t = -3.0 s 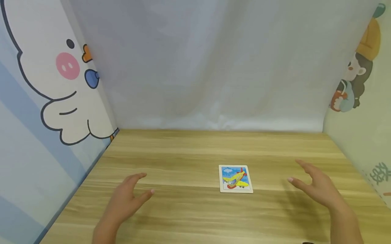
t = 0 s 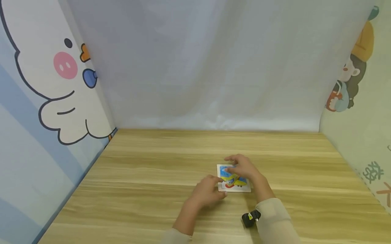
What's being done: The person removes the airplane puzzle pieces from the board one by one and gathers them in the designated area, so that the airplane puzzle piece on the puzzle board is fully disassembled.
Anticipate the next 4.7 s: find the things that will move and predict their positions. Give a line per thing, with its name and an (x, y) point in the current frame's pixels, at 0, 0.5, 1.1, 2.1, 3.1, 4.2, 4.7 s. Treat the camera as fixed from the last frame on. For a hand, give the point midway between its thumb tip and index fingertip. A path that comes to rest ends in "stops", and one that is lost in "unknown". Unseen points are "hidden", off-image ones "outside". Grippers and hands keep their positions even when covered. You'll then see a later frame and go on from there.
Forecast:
blue puzzle piece with white cloud: (224, 170) (224, 169) (224, 170) (224, 167) (231, 168) (250, 165) (254, 165)
left hand: (221, 184) (228, 190) (228, 192) (227, 191) (229, 191) (235, 193) unknown
right hand: (221, 162) (221, 165) (220, 166) (221, 162) (227, 163) (245, 159) (248, 158)

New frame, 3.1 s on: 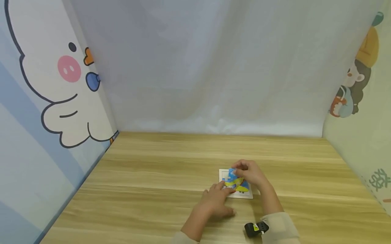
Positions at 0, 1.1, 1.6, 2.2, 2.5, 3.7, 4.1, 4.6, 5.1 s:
blue puzzle piece with white cloud: (233, 173) (252, 170) (256, 170) (254, 170) (254, 171) hidden hidden hidden (254, 168)
right hand: (229, 167) (248, 164) (250, 163) (249, 164) (250, 163) (234, 167) (231, 170) (231, 173) (230, 173)

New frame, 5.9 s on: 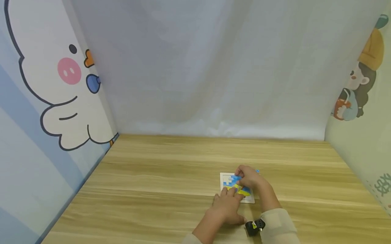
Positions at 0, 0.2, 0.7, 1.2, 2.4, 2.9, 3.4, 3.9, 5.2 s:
blue sky puzzle piece: (235, 178) (235, 178) (236, 179) (236, 178) (236, 178) (235, 177) (237, 176) (246, 175) (269, 175)
right hand: (232, 176) (232, 176) (232, 177) (232, 176) (232, 173) (232, 172) (234, 171) (243, 170) (264, 169)

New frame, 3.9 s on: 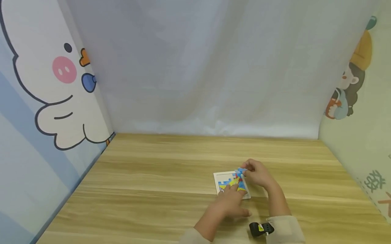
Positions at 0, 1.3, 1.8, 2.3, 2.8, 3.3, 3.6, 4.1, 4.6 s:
blue sky puzzle piece: (241, 172) (262, 172) stops
right hand: (238, 167) (258, 167) (259, 167) (260, 167) (261, 164) (256, 165) (252, 166) (242, 168) (237, 171)

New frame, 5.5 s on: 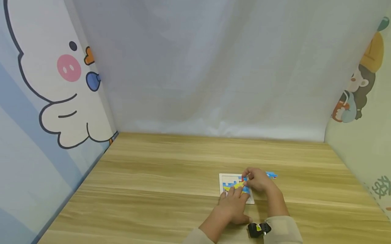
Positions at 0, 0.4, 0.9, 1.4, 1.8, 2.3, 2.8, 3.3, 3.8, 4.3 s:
right hand: (238, 178) (239, 177) (238, 178) (239, 177) (239, 177) (239, 178) (240, 177) (239, 175) (242, 175) (247, 175)

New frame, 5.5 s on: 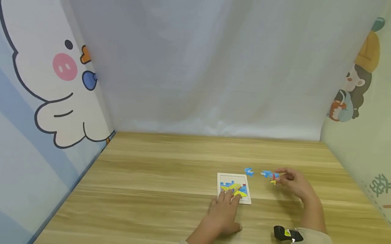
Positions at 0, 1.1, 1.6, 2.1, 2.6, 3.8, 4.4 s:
puzzle piece with red airplane tail: (274, 178) (282, 174) (284, 174) stops
right hand: (268, 173) (275, 170) (277, 169) (279, 170) (279, 172) (257, 172) (238, 172)

